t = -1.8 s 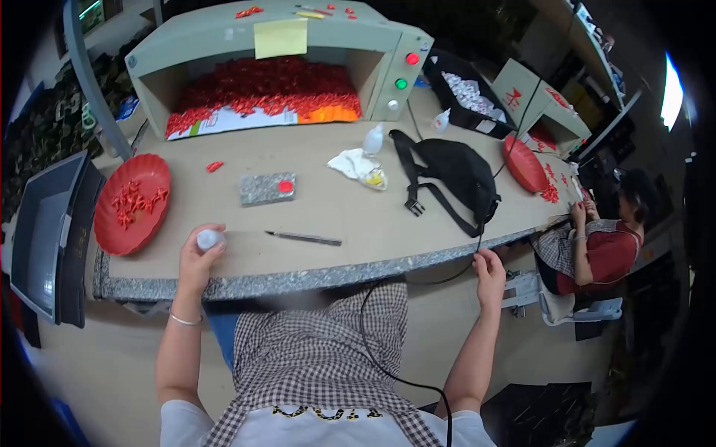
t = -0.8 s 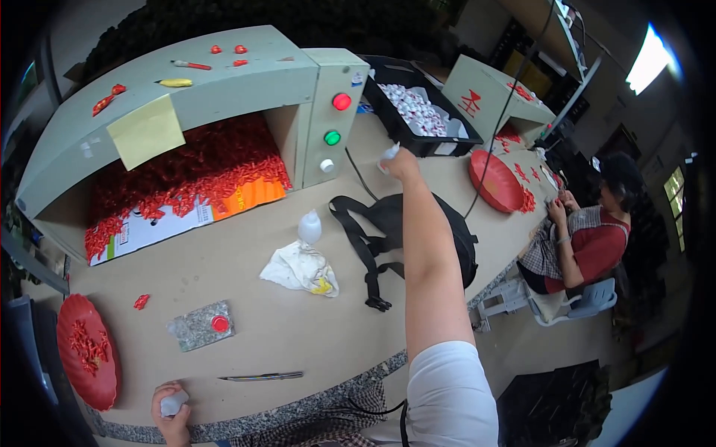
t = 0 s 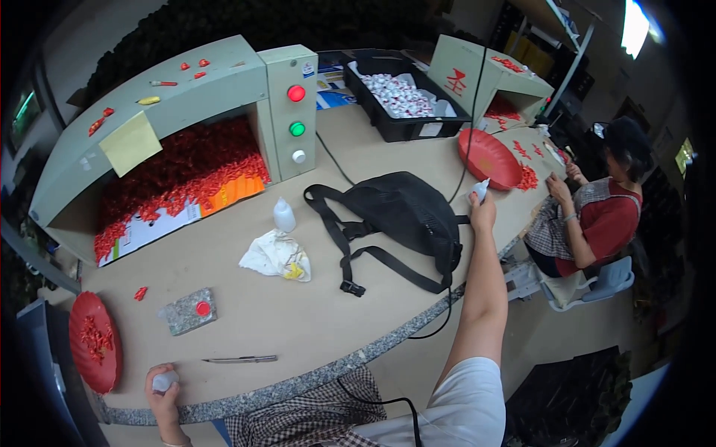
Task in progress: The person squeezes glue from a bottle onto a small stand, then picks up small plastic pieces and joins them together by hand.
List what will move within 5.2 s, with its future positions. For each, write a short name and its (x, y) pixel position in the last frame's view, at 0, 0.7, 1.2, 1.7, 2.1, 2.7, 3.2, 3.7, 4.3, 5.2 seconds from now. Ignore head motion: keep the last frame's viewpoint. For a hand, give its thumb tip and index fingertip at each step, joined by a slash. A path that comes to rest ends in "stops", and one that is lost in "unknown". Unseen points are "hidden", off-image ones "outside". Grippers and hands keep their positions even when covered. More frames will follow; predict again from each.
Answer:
white glue bottle with red label: (163, 382) (197, 392) (234, 377) (254, 309) (257, 310) (255, 304) (251, 304) (250, 308) (243, 337) (251, 304)
left hand: (176, 386)/(166, 369) (214, 396)/(202, 377) (236, 397)/(216, 363) (186, 344)/(160, 300) (190, 344)/(163, 298) stops
right hand: (469, 195)/(479, 192) (457, 236)/(457, 220) (246, 389)/(221, 365) (251, 323)/(241, 301) (255, 325)/(245, 303) (253, 320)/(247, 295) (252, 318)/(246, 296) (246, 322)/(245, 304) (243, 347)/(236, 326) (258, 312)/(244, 292)

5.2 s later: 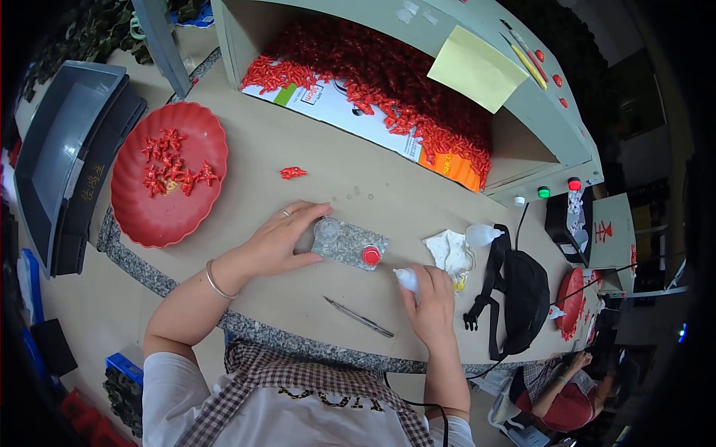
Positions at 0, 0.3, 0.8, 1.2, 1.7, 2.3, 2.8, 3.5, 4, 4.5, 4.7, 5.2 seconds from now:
white glue bottle with red label: (408, 279) (406, 271) (402, 266) (401, 265) (401, 265) (403, 267) (404, 269) (456, 210) (453, 218) (453, 218) (453, 218) (472, 226)
plain translucent glue bottle: (481, 235) (481, 235) (481, 235) (481, 235) (481, 235) (481, 235) (481, 235) (481, 235) (483, 238) (490, 233) (496, 235) (496, 235)
right hand: (406, 289)/(414, 268) (413, 284)/(416, 257) (416, 279)/(413, 252) stops

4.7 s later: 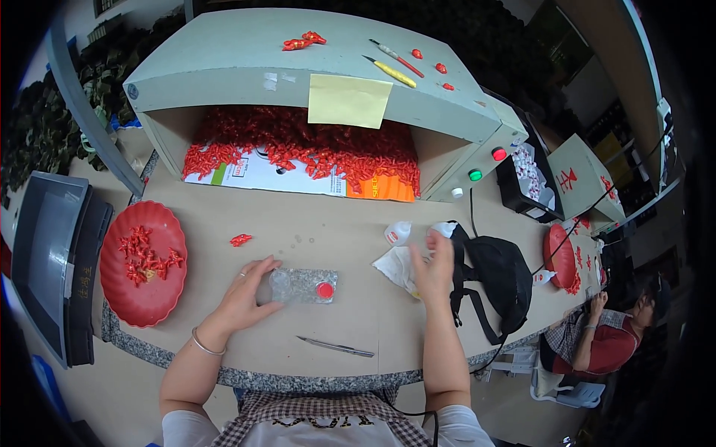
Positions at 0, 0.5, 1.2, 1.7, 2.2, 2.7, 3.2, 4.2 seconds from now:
white glue bottle with red label: (398, 232) (423, 233) stops
stained white cloth: (397, 268) (397, 268) (413, 276) (424, 287) stops
red plastic piece: hidden hidden hidden hidden hidden (320, 161) (230, 209) (283, 159)
left hand: (279, 306)/(274, 256) (279, 306)/(273, 256) (280, 305)/(274, 255) (268, 304)/(265, 256) (296, 196)/(295, 187) (316, 167)/(312, 160) (237, 213)/(235, 203) (289, 164)/(286, 156)
right hand: (416, 245)/(435, 233) (413, 240)/(427, 235) (421, 280)/(422, 273) (376, 268)/(374, 265) (369, 266)/(364, 267) stops

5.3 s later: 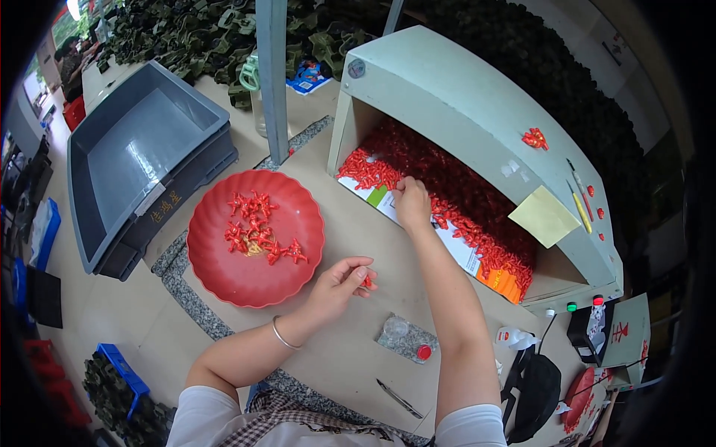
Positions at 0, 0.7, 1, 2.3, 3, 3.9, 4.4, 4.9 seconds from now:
red plastic figure body: (367, 280) (370, 300) (389, 379) (385, 377) (388, 406) (374, 391) (407, 400) (402, 382)
small red plastic limb piece: hidden (484, 296) (434, 383) hidden hidden hidden (415, 404) (425, 392)
left hand: (362, 270)/(371, 262) (371, 299)/(381, 280) (396, 386)/(404, 379) (387, 380)/(386, 380) (392, 403)/(389, 404) (380, 388)/(379, 385) (399, 397)/(397, 403) (401, 393)/(416, 375)
right hand: (398, 191)/(402, 187) (483, 298)/(482, 291) (436, 384)/(438, 379) (408, 388)/(409, 379) (396, 404)/(404, 402) (395, 403)/(401, 396) (402, 411)/(410, 402) (419, 395)/(426, 389)

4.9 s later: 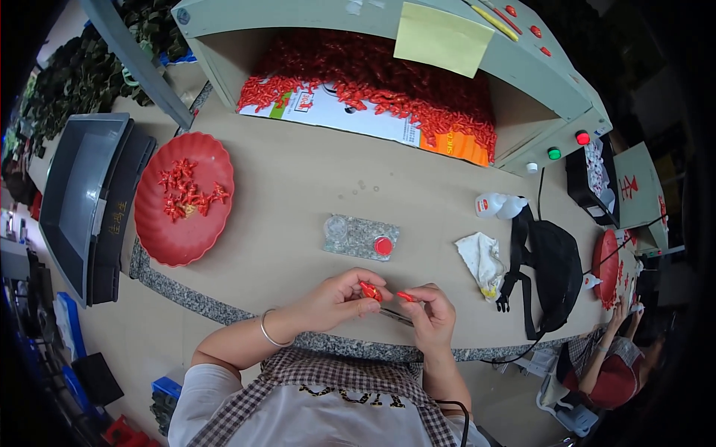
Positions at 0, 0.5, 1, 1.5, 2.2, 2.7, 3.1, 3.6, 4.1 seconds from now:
red plastic figure body: (370, 292) (372, 291) (373, 291) (375, 290) (381, 298) (383, 300) (383, 299) (383, 296) (383, 288)
small red plastic limb piece: (406, 296) (404, 294) (402, 293) (400, 291) (401, 252) (398, 251) (398, 248) (400, 248) (404, 246)
left hand: (373, 304)/(385, 279) (374, 297)/(382, 288) (374, 301)/(380, 294) (378, 303)/(387, 282) (382, 309)/(394, 296) (384, 312)/(394, 298) (385, 311)/(395, 298) (383, 307)/(396, 293) (376, 298)/(394, 286)
right hand: (401, 302)/(405, 292) (390, 301)/(394, 289) (387, 301)/(392, 285) (405, 288)/(396, 302) (406, 241)/(409, 263) (401, 239)/(407, 262) (402, 238)/(407, 261) (403, 236)/(409, 260) (410, 236)/(411, 258)

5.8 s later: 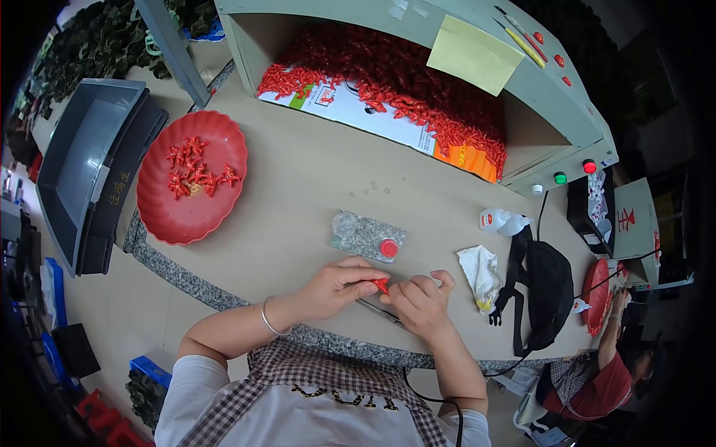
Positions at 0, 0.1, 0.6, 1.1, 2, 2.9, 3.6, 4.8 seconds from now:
red plastic figure body: (379, 284) (379, 282) (379, 280) (371, 279) (368, 279) (380, 283) (371, 270) (373, 268)
small red plastic limb piece: (386, 291) (385, 289) (384, 287) (376, 286) (372, 286) (384, 290) (377, 280) (379, 276)
left hand: (374, 290)/(386, 278) (373, 287)/(385, 275) (373, 285)/(384, 273) (365, 286)/(375, 273) (361, 282)/(371, 269) (375, 290)/(389, 272) (368, 280)/(381, 253) (372, 280)/(382, 252)
right hand: (384, 296)/(394, 291) (382, 294)/(392, 289) (380, 292)/(391, 286) (374, 292)/(385, 287) (371, 293)/(382, 288) (380, 294)/(394, 290) (461, 159)/(463, 150) (455, 142)/(462, 139)

